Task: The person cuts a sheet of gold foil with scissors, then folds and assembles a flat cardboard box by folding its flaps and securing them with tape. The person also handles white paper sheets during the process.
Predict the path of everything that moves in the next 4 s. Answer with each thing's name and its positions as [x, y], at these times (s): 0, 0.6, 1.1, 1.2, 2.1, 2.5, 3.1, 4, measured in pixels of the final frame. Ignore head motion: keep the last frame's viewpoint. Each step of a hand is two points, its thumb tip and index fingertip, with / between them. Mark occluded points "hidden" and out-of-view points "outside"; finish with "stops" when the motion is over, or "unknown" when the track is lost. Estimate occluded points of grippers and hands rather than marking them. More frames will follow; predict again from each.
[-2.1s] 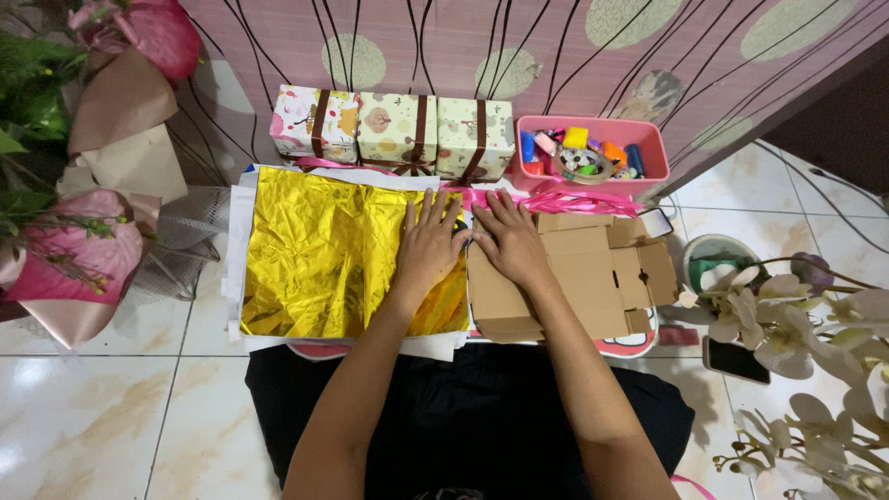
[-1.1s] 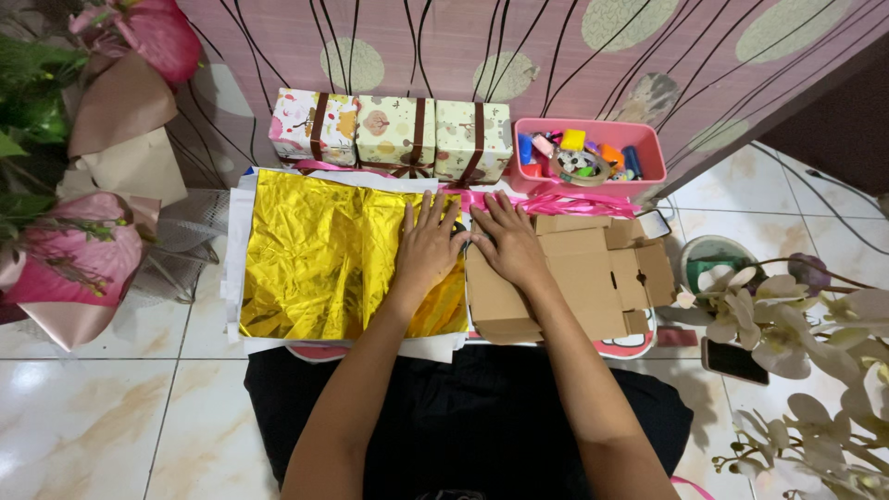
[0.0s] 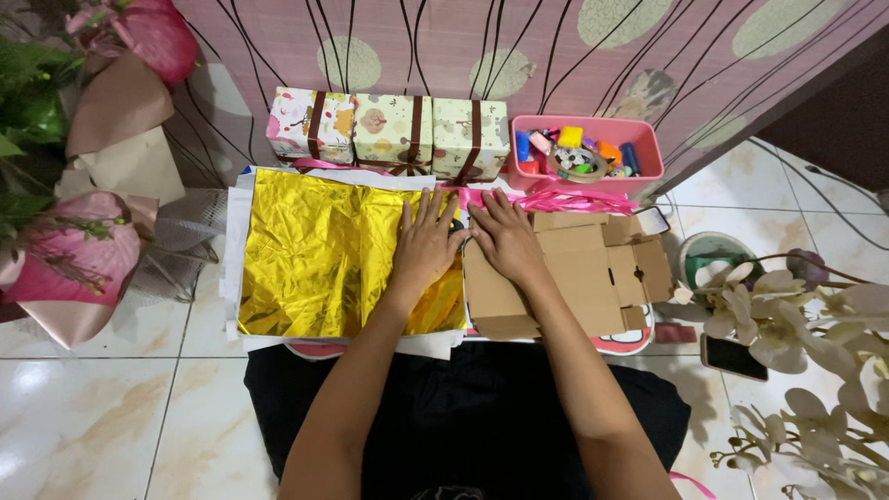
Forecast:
gold foil sheet: [350, 256] [350, 256] [350, 256] [350, 256] [342, 244] [362, 255] [360, 233] [501, 211]
black-handled scissors: [457, 226] [463, 236] [454, 240] [453, 239] [530, 252] [552, 259] stops
left hand: [470, 231]/[452, 196] [467, 246]/[468, 219] [438, 239]/[458, 207] [439, 239]/[457, 204] [338, 204]/[316, 162] [283, 178]/[293, 158] [286, 164]/[276, 141] [485, 153]/[486, 153]
right hand: [472, 232]/[472, 204] [500, 213]/[496, 187] [530, 292]/[529, 257] [533, 287]/[531, 254] [536, 244]/[535, 229] [474, 221]/[481, 193] [484, 154]/[487, 154] [553, 151]/[554, 147]

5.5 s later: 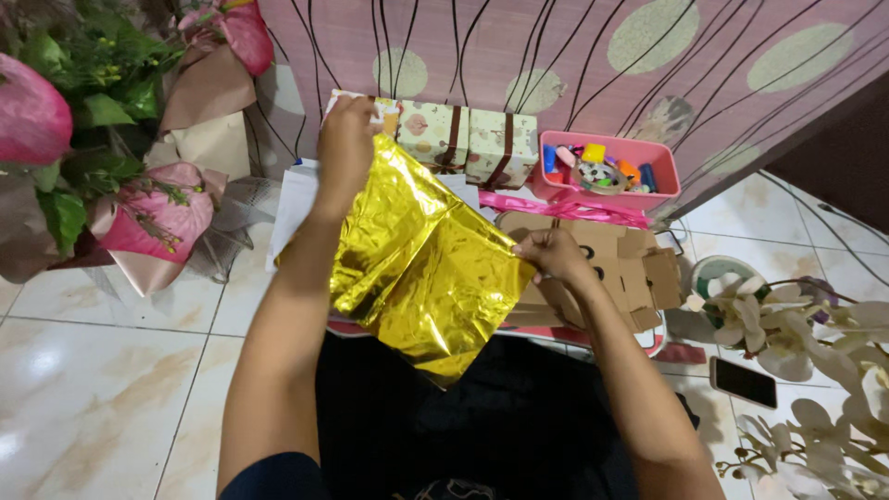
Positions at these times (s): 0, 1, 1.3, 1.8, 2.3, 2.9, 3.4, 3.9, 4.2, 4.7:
gold foil sheet: [414, 257] [414, 260] [417, 258] [469, 178] [481, 189] [482, 179] [472, 195] [483, 196] stops
black-handled scissors: [583, 254] [583, 254] [583, 254] [583, 254] hidden hidden [584, 269] [599, 276] [620, 280] [619, 306]
left hand: [371, 122]/[375, 110] [455, 265]/[437, 227] [446, 255]/[426, 213] [416, 216]/[368, 182] [418, 225]/[397, 208] [397, 248]/[439, 231] [474, 263]/[485, 257] [514, 271]/[506, 259] [518, 259]/[511, 248] [523, 262]/[514, 248]
right hand: [515, 248]/[519, 259] [469, 223]/[475, 215] [478, 214]/[479, 217] [545, 187]/[537, 187] [555, 189]/[540, 188] [553, 222]/[548, 211] [599, 252]/[594, 244] [609, 284]/[597, 265] [605, 297]/[595, 293] [634, 315]/[577, 329]

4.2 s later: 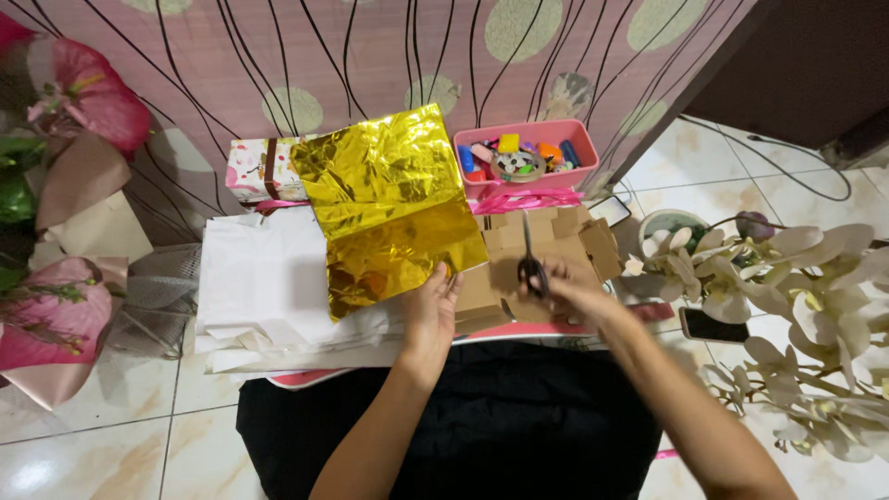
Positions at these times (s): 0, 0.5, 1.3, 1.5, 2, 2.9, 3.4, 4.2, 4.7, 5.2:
gold foil sheet: [392, 211] [394, 210] [389, 211] [388, 210] [390, 215] [382, 223] [381, 227] [377, 227] [391, 215] [403, 249]
black-handled scissors: [531, 264] [518, 297] [506, 288] [495, 285] [494, 283] [476, 300] [473, 295] [469, 285] [478, 290] [514, 298]
left hand: [440, 265]/[433, 255] [446, 266]/[436, 254] [442, 267]/[435, 258] [453, 268]/[456, 268] [472, 275]/[475, 278] [460, 285]/[465, 286] [460, 291]/[465, 291] [459, 299]/[459, 291] [428, 296]/[426, 276] [458, 219]/[462, 216]
right hand: [531, 280]/[525, 277] [549, 297]/[503, 323] [537, 290]/[495, 317] [526, 290]/[485, 312] [534, 291]/[488, 316] [511, 304]/[481, 331] [509, 298]/[480, 324] [504, 283]/[479, 309] [508, 286]/[487, 307] [528, 298]/[521, 310]

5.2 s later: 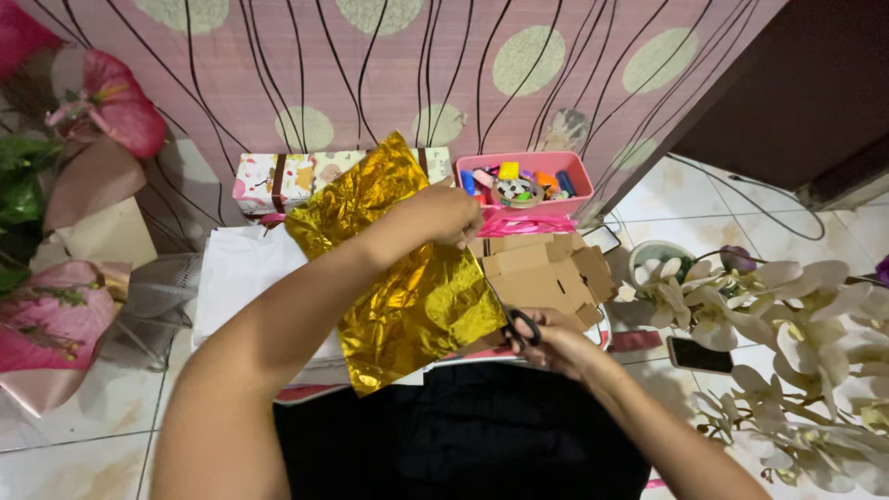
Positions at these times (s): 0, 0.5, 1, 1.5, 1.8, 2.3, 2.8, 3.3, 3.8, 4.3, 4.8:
gold foil sheet: [400, 271] [416, 258] [403, 224] [372, 244] [385, 260] [394, 269] [415, 293] [412, 292] [414, 290] [417, 290] [422, 289]
black-handled scissors: [511, 319] [542, 310] [536, 285] [530, 296] [524, 306] [534, 309] [534, 312] [531, 305] [534, 305] [530, 299] [521, 292]
left hand: [455, 245]/[459, 242] [469, 238]/[473, 228] [463, 237]/[471, 231] [441, 260]/[446, 255] [445, 262]/[454, 256] [448, 272]/[446, 262] [412, 265]/[412, 256] [418, 262]/[416, 262] [420, 255]/[414, 255] [424, 254]/[420, 256] [422, 258]/[421, 250]
right hand: [520, 323]/[513, 335] [552, 323]/[532, 320] [542, 317]/[542, 288] [534, 318]/[533, 298] [533, 334]/[529, 309] [536, 332]/[532, 308] [539, 333]/[532, 317] [536, 331]/[530, 316] [543, 332]/[532, 317] [535, 325]/[519, 303] [535, 321]/[527, 304]

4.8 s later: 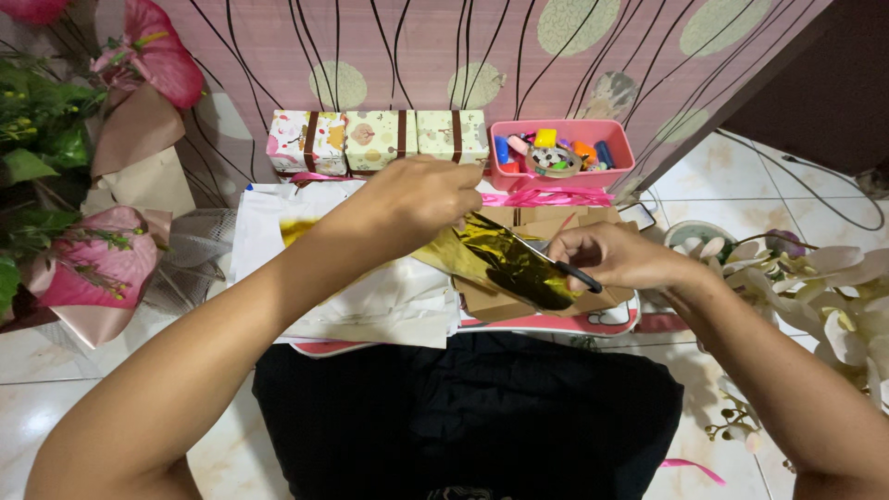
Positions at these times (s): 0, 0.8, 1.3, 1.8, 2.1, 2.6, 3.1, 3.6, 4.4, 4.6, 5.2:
gold foil sheet: [456, 250] [435, 235] [430, 238] [440, 244] [439, 242] [440, 246] [434, 244] [432, 236] [440, 242] stops
black-handled scissors: [554, 262] [553, 261] [554, 260] [550, 261] [546, 257] [539, 256] [536, 256] [535, 257] [532, 252] [528, 249] [524, 248]
left hand: [457, 219]/[456, 210] [426, 198]/[428, 201] [445, 202]/[442, 204] [448, 207]/[461, 207] [449, 204]/[458, 209] [455, 211]/[460, 210] [404, 185]/[404, 188] [398, 170]/[403, 171] [404, 167]/[409, 173] [411, 167]/[415, 172] [410, 172]/[419, 175]
right hand: [567, 293]/[559, 275] [557, 286]/[553, 272] [555, 283]/[550, 268] [556, 287]/[547, 268] [550, 284]/[547, 267] [552, 285]/[544, 270] [547, 288]/[542, 268] [549, 287]/[543, 268] [546, 280]/[537, 263] [540, 281]/[531, 261] [537, 277]/[530, 262]

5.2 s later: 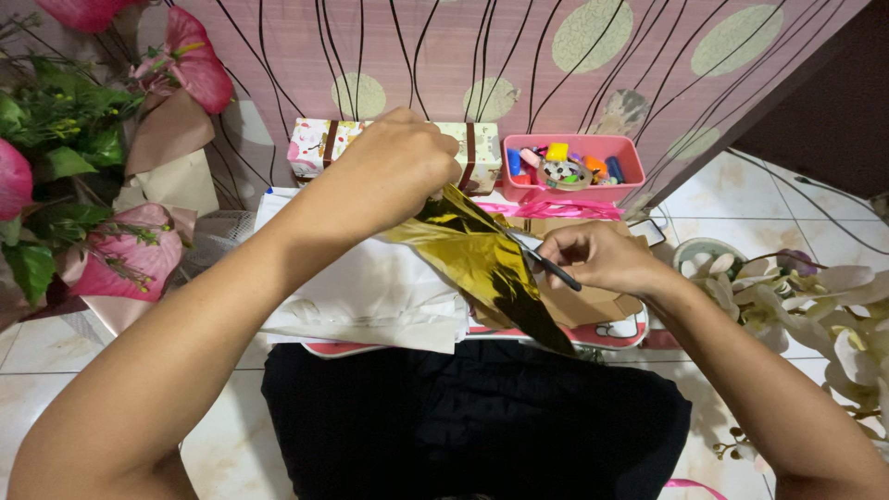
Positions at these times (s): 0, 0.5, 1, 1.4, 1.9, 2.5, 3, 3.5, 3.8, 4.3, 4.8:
gold foil sheet: [456, 250] [460, 250] [448, 244] [436, 244] [436, 244] [441, 244] [445, 243] [448, 231] [450, 220] [448, 219] [439, 218]
black-handled scissors: [536, 258] [535, 256] [536, 258] [530, 255] [529, 255] [528, 254] [526, 251] [515, 235] [517, 221] [514, 218] [509, 220]
left hand: [430, 180]/[438, 183] [446, 187]/[444, 194] [431, 195]/[424, 170] [434, 196]/[431, 176] [444, 199]/[442, 178] [443, 200]/[439, 177] [441, 192]/[436, 172] [440, 173]/[440, 149] [441, 157]/[437, 132] [441, 166]/[466, 114] [434, 166]/[460, 108]
right hand: [548, 287]/[542, 272] [544, 281]/[543, 270] [545, 284]/[539, 272] [538, 280]/[534, 265] [535, 283]/[527, 262] [534, 281]/[523, 261] [529, 278]/[519, 261] [515, 262]/[504, 240] [514, 250]/[498, 228] [511, 246]/[486, 219] [515, 239]/[490, 224]

